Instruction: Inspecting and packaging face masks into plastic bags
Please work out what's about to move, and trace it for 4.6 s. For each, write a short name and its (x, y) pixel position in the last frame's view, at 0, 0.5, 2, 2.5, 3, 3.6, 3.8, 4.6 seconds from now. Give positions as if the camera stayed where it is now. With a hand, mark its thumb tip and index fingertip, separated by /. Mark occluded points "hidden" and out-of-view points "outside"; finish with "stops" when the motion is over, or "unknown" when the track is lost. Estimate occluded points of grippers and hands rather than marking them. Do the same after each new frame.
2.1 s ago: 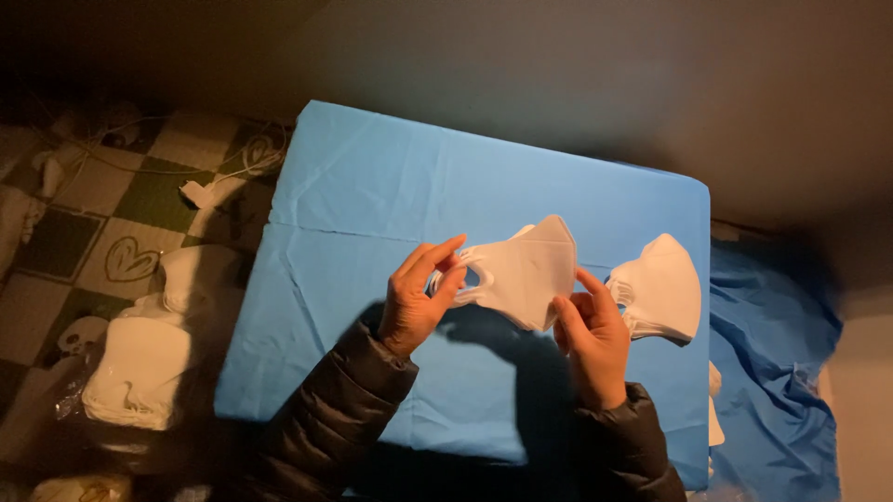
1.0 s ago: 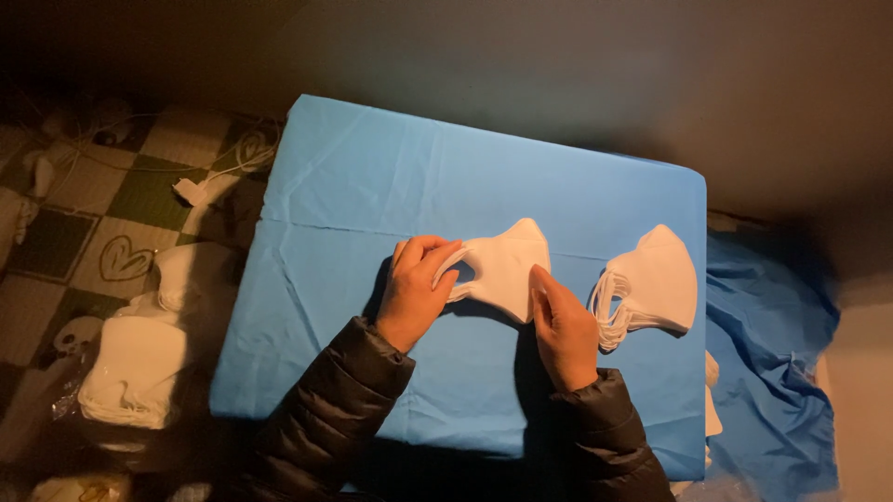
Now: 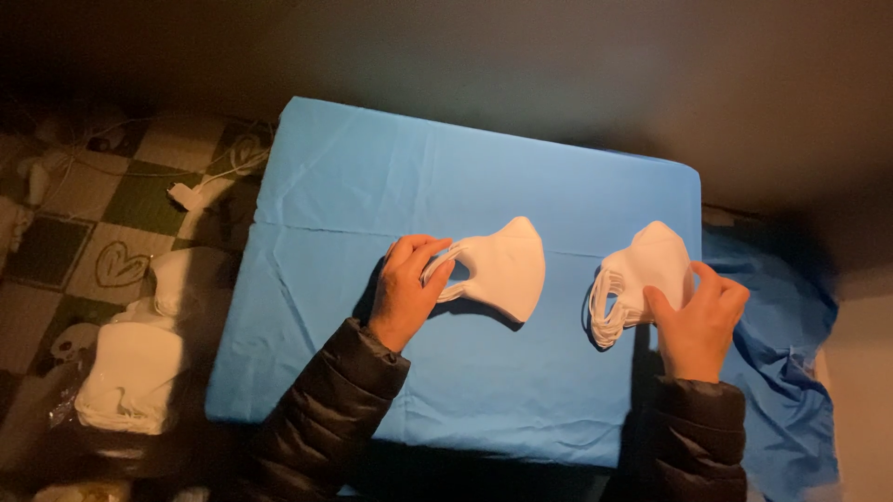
white folded face mask: (653, 271) (642, 273) (507, 267) stops
left hand: (447, 262)/(447, 242) (466, 277)/(454, 235) (447, 266)/(454, 245) stops
right hand: (653, 296)/(698, 265) (682, 295)/(679, 285) (537, 289)/(533, 266) (659, 296)/(704, 267) (660, 300)/(696, 280) (665, 300)/(696, 281) (690, 291)/(692, 280) (683, 293)/(688, 278)

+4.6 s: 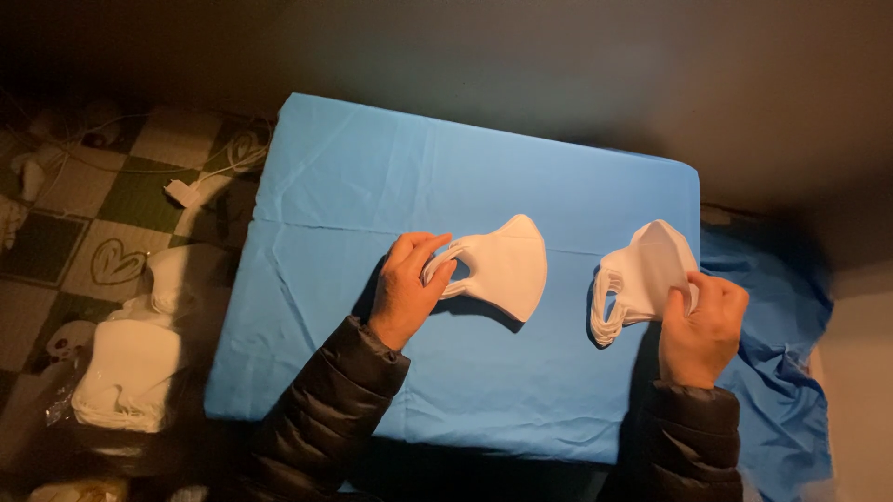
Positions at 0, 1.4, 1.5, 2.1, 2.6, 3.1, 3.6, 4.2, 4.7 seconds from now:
white folded face mask: (654, 271) (506, 266) stops
right hand: (683, 292)/(688, 277) (540, 285)/(542, 261) (538, 287)/(538, 262) (663, 297)/(709, 269) (658, 294)/(685, 274) (659, 296)/(687, 271) (660, 295)/(669, 282) (659, 296)/(677, 277) (668, 291)/(678, 289)

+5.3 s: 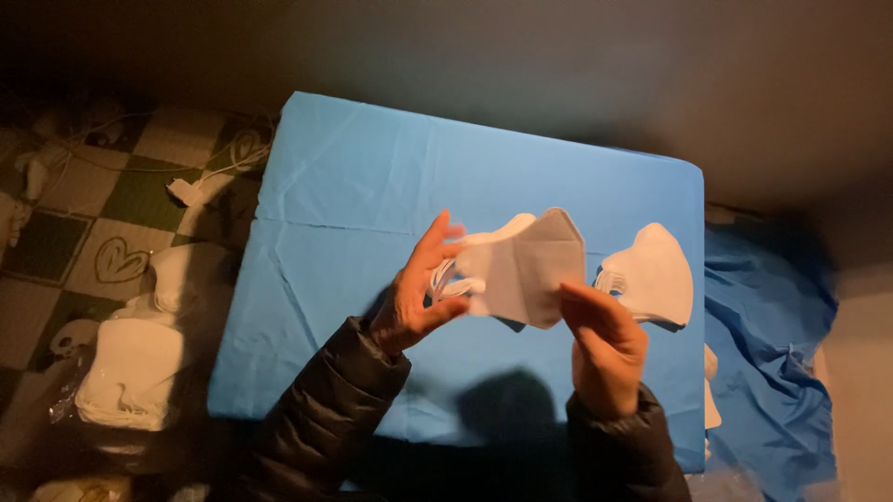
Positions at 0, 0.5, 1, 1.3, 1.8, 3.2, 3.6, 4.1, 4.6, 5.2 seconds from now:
white folded face mask: (534, 271) (519, 263) (512, 261) (510, 261) (510, 261) (510, 261) hidden hidden hidden hidden
white folded face mask: (654, 273) (654, 273) (654, 273) (654, 273) (654, 273) (597, 284) (526, 260) (517, 260) (514, 251) (514, 251)
left hand: (468, 305)/(466, 236) (451, 257)/(454, 234) (445, 263)/(458, 240) (453, 264)/(455, 234) (449, 259)/(449, 232) (460, 284)/(463, 237) (454, 269)/(455, 233) stops
right hand: (570, 317)/(575, 289) (550, 288)/(554, 265) (538, 287)/(537, 264) (578, 284)/(584, 263) (660, 292)/(691, 268) (642, 325)/(630, 302) (562, 286)/(578, 249) (543, 285)/(548, 254) (604, 275)/(615, 254) (656, 294)/(697, 267)

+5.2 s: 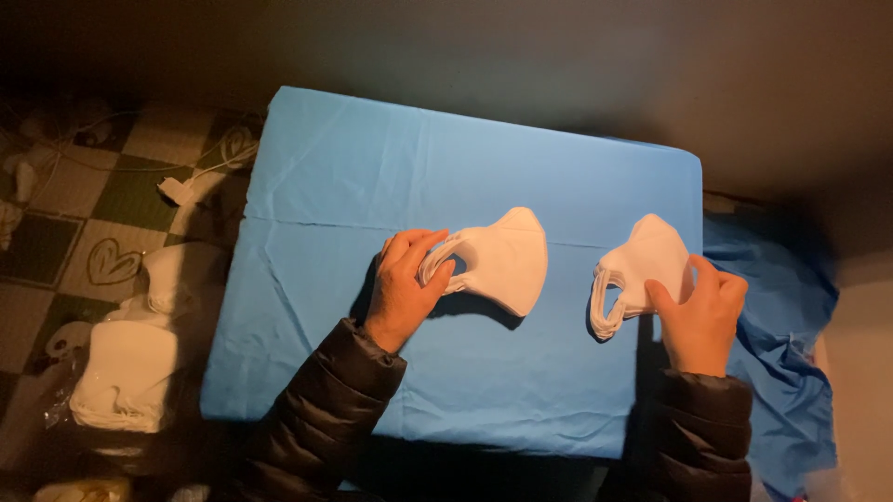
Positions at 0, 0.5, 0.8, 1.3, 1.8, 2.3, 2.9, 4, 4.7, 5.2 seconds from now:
white folded face mask: (650, 264) (648, 272) (544, 272) (509, 259) (505, 259) (505, 258) (505, 252) (505, 252) (505, 252) hidden
white folded face mask: hidden hidden (650, 265) (650, 265) (650, 265) (650, 265) (650, 265) (652, 262) (554, 279) (511, 256)
left hand: (447, 263)/(446, 235) (451, 266)/(450, 238) (472, 307)/(458, 230) (446, 256)/(450, 231) (465, 263)/(452, 228) (434, 258)/(451, 235) (444, 256)/(450, 234) (445, 256)/(448, 233) (479, 303)/(463, 233) (443, 256)/(446, 229)
right hand: (654, 289)/(696, 260) (697, 288)/(698, 278) (594, 297)/(599, 269) (556, 275)/(568, 247) (547, 275)/(547, 251) (545, 277)/(540, 254) (666, 285)/(708, 257) (665, 289)/(695, 258) (614, 306)/(607, 289) (560, 277)/(574, 244)

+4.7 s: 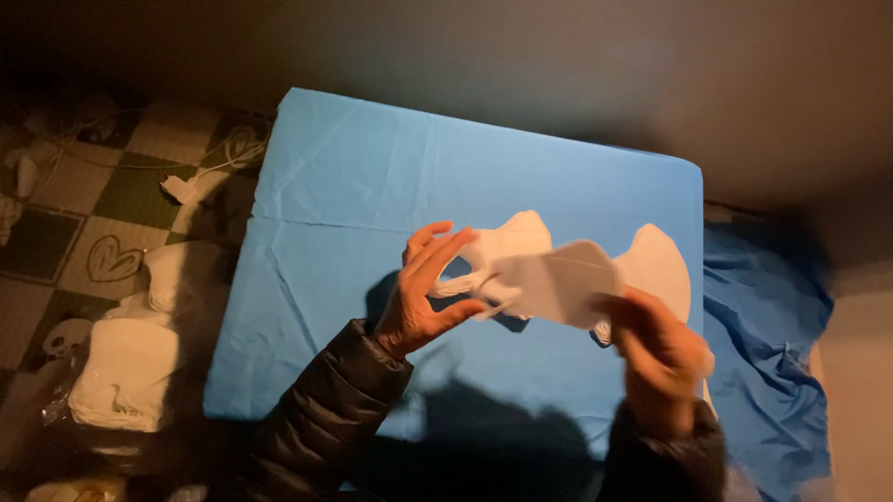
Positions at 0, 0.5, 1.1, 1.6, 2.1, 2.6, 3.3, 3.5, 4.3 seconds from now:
white folded face mask: (562, 284) (520, 261) (514, 260) (516, 260) (516, 259) (515, 260) (511, 253) stops
white folded face mask: (656, 269) (656, 269) (656, 269) (656, 269) (656, 269) (656, 269) (656, 269) (656, 269) (542, 269)
left hand: (483, 307)/(468, 238) (447, 260)/(451, 234) (451, 257)/(452, 233) (464, 271)/(459, 231) (455, 262)/(459, 235) (447, 259)/(454, 234) (452, 259)/(442, 224) (450, 259)/(437, 221) (486, 322)/(461, 232)
right hand: (616, 313)/(609, 296) (562, 283)/(576, 250) (550, 283)/(551, 256) (547, 282)/(539, 262) (551, 286)/(547, 257) (543, 289)/(538, 262) (657, 296)/(706, 265) (656, 293)/(687, 269) (584, 307)/(597, 268)

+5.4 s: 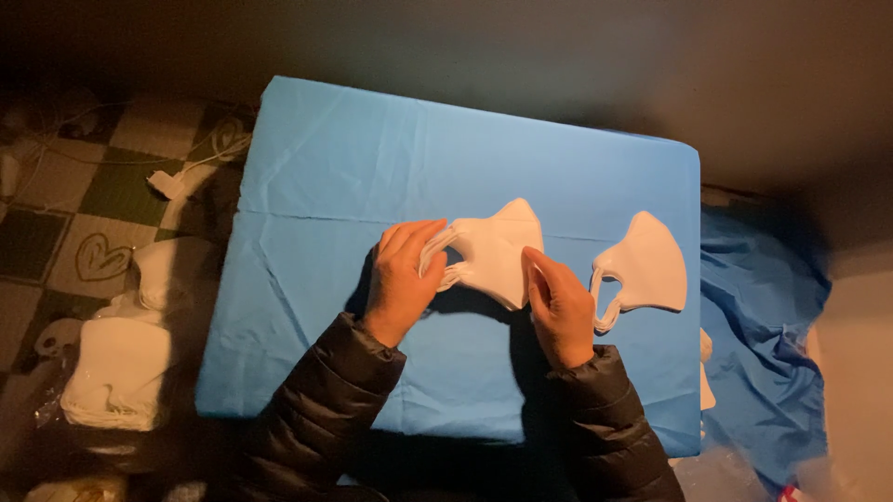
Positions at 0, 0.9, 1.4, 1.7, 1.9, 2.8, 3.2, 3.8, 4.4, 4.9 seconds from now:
white folded face mask: (646, 262) (646, 262) (646, 262) (646, 262) (645, 258) (527, 249) (506, 253) stops
right hand: (537, 273)/(530, 249) (654, 287)/(699, 252) (652, 285)/(690, 251) (651, 285)/(682, 253) (651, 285)/(684, 251) (571, 270)/(584, 237) (549, 269)/(554, 237) (543, 272)/(533, 245) (631, 270)/(658, 243) (642, 278)/(677, 251)

